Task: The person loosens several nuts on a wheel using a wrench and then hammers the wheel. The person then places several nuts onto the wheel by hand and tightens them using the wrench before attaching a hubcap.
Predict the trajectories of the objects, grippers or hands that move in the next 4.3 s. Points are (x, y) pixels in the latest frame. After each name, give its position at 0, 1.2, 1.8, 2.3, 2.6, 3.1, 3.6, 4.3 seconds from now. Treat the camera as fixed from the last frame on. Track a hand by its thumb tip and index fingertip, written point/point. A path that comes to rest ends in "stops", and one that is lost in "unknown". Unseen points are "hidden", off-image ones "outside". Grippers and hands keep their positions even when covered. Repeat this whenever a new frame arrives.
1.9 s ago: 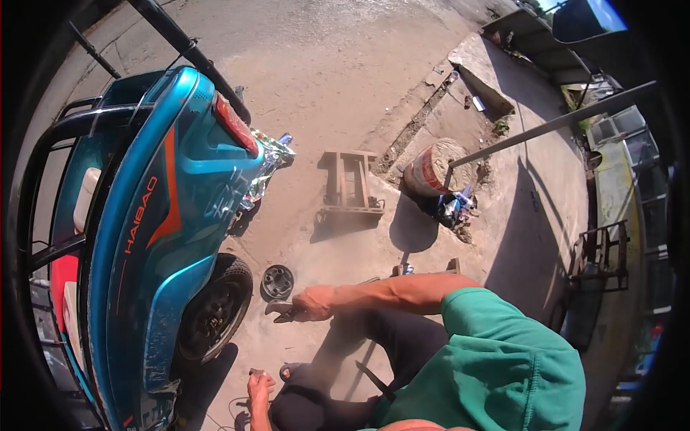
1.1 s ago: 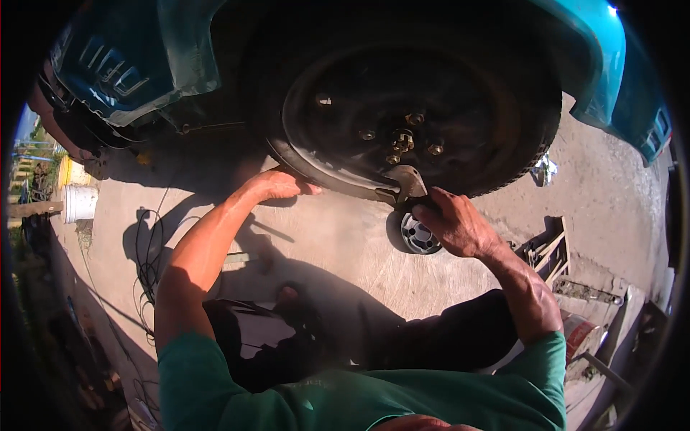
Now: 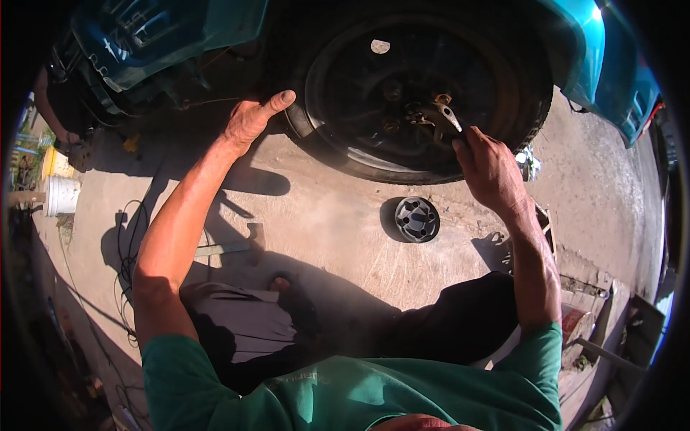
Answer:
large adjustable wrench: (465, 148) (415, 172) (456, 151) (405, 166) (454, 173) (452, 153) (407, 162) (460, 144)
left hand: (294, 97)/(288, 100) (289, 59)/(289, 42) (296, 57)/(302, 45) (289, 54)/(287, 36) (293, 59)/(294, 37) (296, 61)/(295, 34) (286, 47)/(276, 26) (289, 48)/(294, 36)
right hand: (460, 143)/(470, 147) (419, 151)/(408, 169) (446, 146)/(457, 157) (410, 147)/(396, 164) (444, 158)/(448, 177) (442, 147)/(451, 159) (413, 147)/(399, 163) (453, 144)/(463, 155)

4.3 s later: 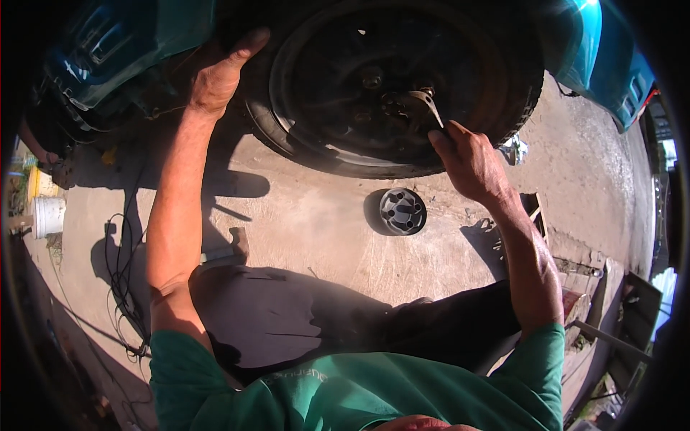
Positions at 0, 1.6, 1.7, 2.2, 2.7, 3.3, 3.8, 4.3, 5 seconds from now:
large adjustable wrench: (445, 136) (446, 139) (445, 141) (438, 158) (397, 156) (448, 135) (451, 131) (452, 150) (424, 148)
black wheel with tire: (391, 85) (391, 85) (393, 85) (390, 87) (392, 81) (389, 82) (392, 86) (390, 82) (363, 86)
left hand: (255, 45)/(260, 31) (249, 47)/(255, 27) (253, 43)/(260, 24) (229, 44)/(235, 21) (231, 44)/(240, 15) (235, 57)/(245, 35) (258, 55)/(261, 34) (250, 54)/(250, 33) (253, 65)/(250, 51)
right hand: (437, 136)/(449, 147) (433, 136)/(447, 147) (431, 137)/(444, 150) (414, 159)/(418, 161) (378, 151)/(385, 165) (432, 131)/(447, 150) (432, 133)/(447, 147) (451, 175)/(459, 177) (447, 171)/(451, 162)

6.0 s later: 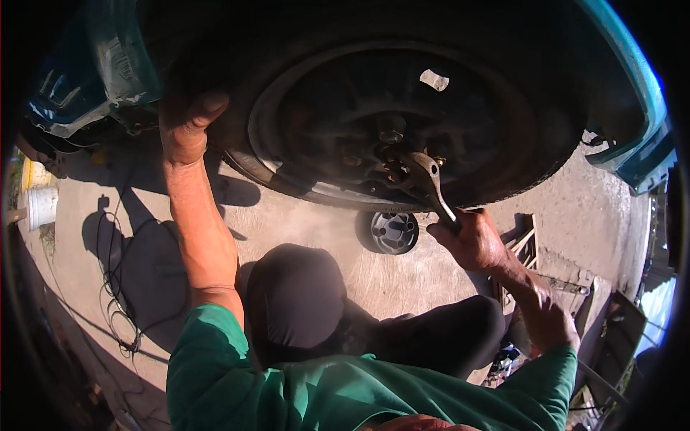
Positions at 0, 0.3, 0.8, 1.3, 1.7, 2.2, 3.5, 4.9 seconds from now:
large adjustable wrench: (441, 206) (420, 202) (402, 210) (409, 214) (415, 212) (441, 201) (452, 189) (448, 189)
black wheel with tire: (391, 125) (393, 119) (405, 125) (382, 110) (373, 106) (393, 115) (400, 119) (394, 115)
left hand: (219, 99)/(215, 71) (228, 100)/(218, 53) (218, 98)/(212, 60) (207, 94)/(197, 55) (192, 98)/(190, 64) (210, 86)/(218, 60) (244, 98)/(250, 64) (219, 82)/(213, 57)
right hand: (428, 228)/(437, 223) (406, 221)/(411, 212) (377, 222)/(385, 235) (394, 225)/(401, 238) (410, 230)/(415, 222) (441, 225)/(445, 214) (425, 182)/(443, 174) (470, 247)/(482, 246)

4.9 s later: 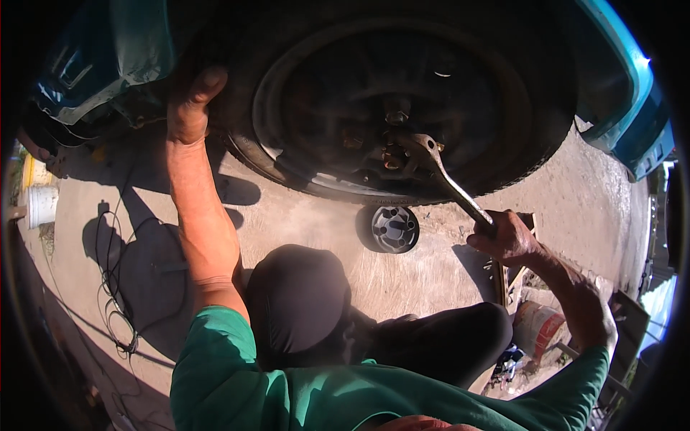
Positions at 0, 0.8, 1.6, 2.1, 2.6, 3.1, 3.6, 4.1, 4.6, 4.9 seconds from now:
large adjustable wrench: (448, 184) (428, 190) (449, 185) (449, 177) (446, 185) (437, 190) (411, 202) (421, 190) (453, 189) (469, 189)
black wheel with tire: (392, 110) (375, 113) (392, 113) (392, 106) (391, 102) (380, 108) (362, 120) (367, 99) (376, 100) (390, 102)
left hand: (221, 80)/(215, 55) (207, 76)/(204, 55) (212, 97)/(208, 54) (246, 130)/(219, 91) (220, 138)/(246, 113) (220, 136)/(242, 112) (211, 144)/(233, 119) (217, 127)/(239, 105) (214, 117)/(232, 99) (215, 114)/(232, 95)
right hand: (472, 241)/(485, 240) (443, 240)/(456, 237) (471, 237)/(482, 235) (472, 222)/(479, 236) (461, 229)/(466, 241) (451, 233)/(458, 241) (431, 239)/(432, 249) (441, 236)/(443, 247) (494, 238)/(501, 243) (507, 233)/(516, 238)

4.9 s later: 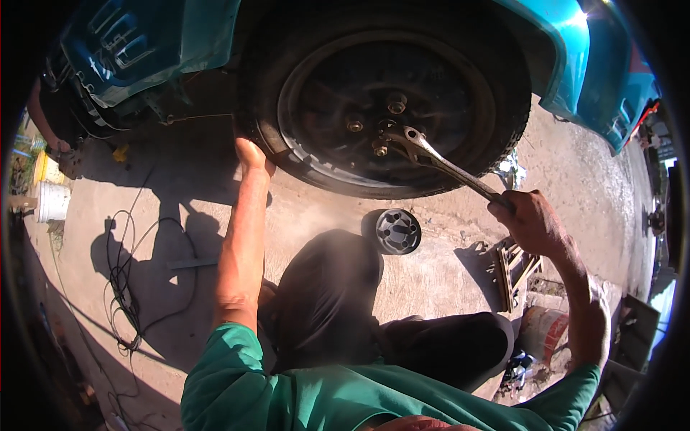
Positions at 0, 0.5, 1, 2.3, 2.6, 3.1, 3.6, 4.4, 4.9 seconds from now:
large adjustable wrench: (456, 171) (459, 153) (460, 155) (453, 162) (456, 154) (457, 161) (462, 176) (464, 169) (453, 164)
black wheel with tire: (386, 108) (389, 110) (388, 112) (383, 126) (388, 116) (385, 114) (381, 116) (386, 106) (377, 108)
left hand: (237, 115)/(251, 101) (237, 117)/(251, 101) (234, 127)/(249, 107) (243, 139)/(254, 122) (241, 135)/(254, 127) (239, 63)/(244, 59) (246, 82)/(251, 68) (242, 69)/(250, 61) (249, 84)/(258, 73)
right hand: (494, 206)/(505, 213) (506, 186)/(521, 197) (505, 189)/(521, 201) (503, 199)/(514, 201) (504, 190)/(515, 189) (499, 206)/(510, 199) (500, 214)/(507, 207) (498, 212)/(507, 202) (497, 228)/(499, 223)

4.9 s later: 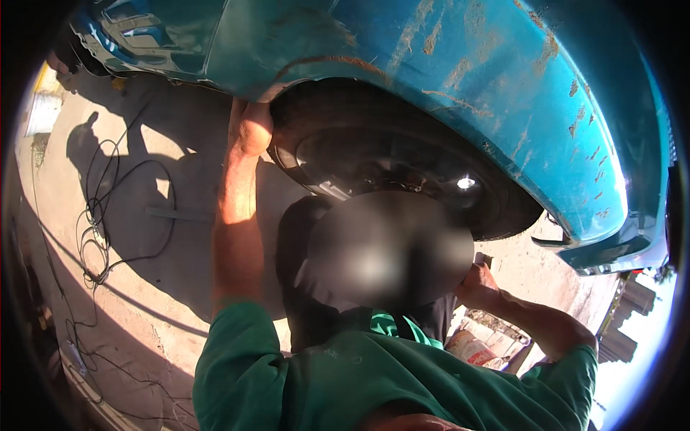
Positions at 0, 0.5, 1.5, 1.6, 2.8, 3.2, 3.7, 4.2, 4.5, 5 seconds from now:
large adjustable wrench: (436, 218) (428, 211) (431, 261) (432, 262) (403, 266) (408, 266) (451, 231) (445, 221) (445, 213) (433, 217)
black wheel with tire: (395, 162) (392, 147) (373, 142) (374, 143) (385, 151) (383, 144) (401, 151) stops
left hand: (280, 86)/(293, 73) (254, 53)/(270, 38) (238, 71)/(256, 57) (240, 71)/(258, 57) (240, 94)/(258, 76) (237, 94)/(253, 78) (252, 69)/(263, 57) (257, 75)/(267, 62) (249, 76)/(259, 62) (260, 66)/(275, 62)
right hand: (449, 278)/(452, 273) (456, 270)/(457, 269) (440, 308)/(448, 306) (442, 308)/(449, 305) (414, 309)/(417, 307) (425, 307)/(430, 305) (474, 272)/(481, 279) (469, 258)/(477, 261) (473, 251)/(478, 252) (416, 209)/(431, 207)

